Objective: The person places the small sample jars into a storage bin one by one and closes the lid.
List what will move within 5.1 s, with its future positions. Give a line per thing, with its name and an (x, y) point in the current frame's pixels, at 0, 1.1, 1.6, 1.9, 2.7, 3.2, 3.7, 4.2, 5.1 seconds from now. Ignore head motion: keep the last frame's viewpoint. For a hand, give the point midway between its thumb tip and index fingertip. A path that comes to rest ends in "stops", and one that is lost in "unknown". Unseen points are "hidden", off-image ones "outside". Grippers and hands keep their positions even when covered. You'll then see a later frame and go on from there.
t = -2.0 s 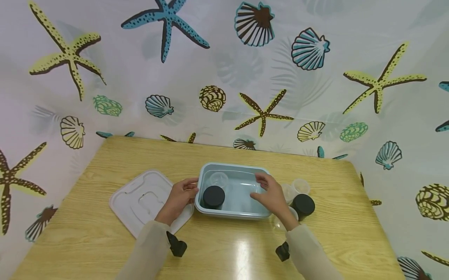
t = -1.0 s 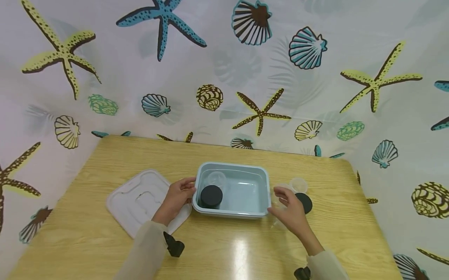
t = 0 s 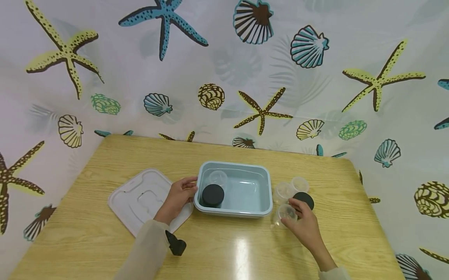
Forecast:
small clear plastic jar: (285, 215) (285, 215) (282, 216) (282, 217) (281, 217) (283, 217) (284, 214) (289, 208) (283, 195)
right hand: (268, 202) (268, 204) (265, 206) (264, 207) (263, 207) (264, 206) (266, 204) (269, 199) (264, 187)

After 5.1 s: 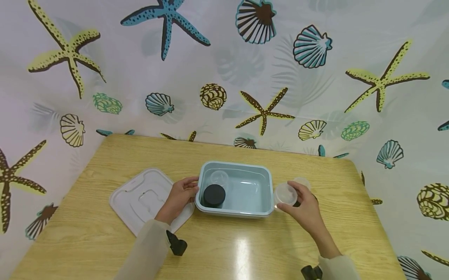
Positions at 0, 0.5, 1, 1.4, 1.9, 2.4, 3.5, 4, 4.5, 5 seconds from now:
small clear plastic jar: (284, 195) (273, 191) (265, 190) (260, 192) (254, 194) (246, 195) (236, 196) (234, 198) (234, 197) (236, 192)
right hand: (265, 188) (256, 184) (248, 183) (243, 185) (238, 186) (230, 188) (219, 190) (218, 192) (218, 191) (220, 185)

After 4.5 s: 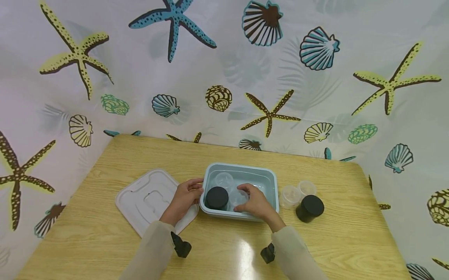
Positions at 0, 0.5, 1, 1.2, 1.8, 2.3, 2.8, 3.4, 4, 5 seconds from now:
small clear plastic jar: (239, 199) (240, 194) (242, 186) stops
right hand: (223, 193) (225, 187) (226, 179) (225, 178) (224, 177) (225, 178) (228, 178) (236, 178) (245, 182) (265, 200)

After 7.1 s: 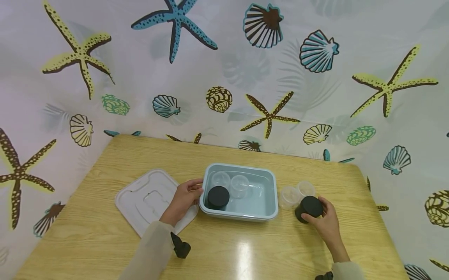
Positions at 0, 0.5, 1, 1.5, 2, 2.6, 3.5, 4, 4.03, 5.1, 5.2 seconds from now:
black lidded jar: (309, 209) (309, 210) (307, 210) (305, 208) (304, 208) (305, 205) (290, 192) (278, 191) (277, 191) (259, 193) (257, 194)
right hand: (291, 199) (290, 199) (289, 198) (287, 197) (286, 196) (287, 193) (274, 182) (262, 182) (262, 182) (243, 184) (241, 184)

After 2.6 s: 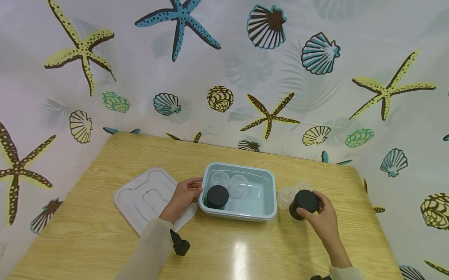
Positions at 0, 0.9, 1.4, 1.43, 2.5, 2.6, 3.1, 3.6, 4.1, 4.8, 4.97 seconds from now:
black lidded jar: (304, 205) (290, 192) (278, 191) (277, 191) (258, 193) (256, 194) (250, 198) (243, 198) (240, 198) stops
right hand: (286, 193) (273, 182) (262, 182) (261, 182) (243, 183) (241, 184) (234, 188) (228, 189) (225, 190) stops

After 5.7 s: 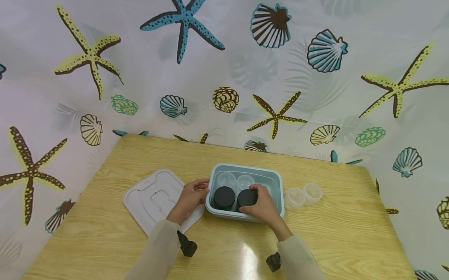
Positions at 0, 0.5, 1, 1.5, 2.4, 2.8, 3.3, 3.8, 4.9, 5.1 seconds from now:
right hand: (231, 192) (230, 192) (235, 188) (241, 184) (259, 183) (266, 183) (273, 185) (283, 187) (297, 187) (296, 187)

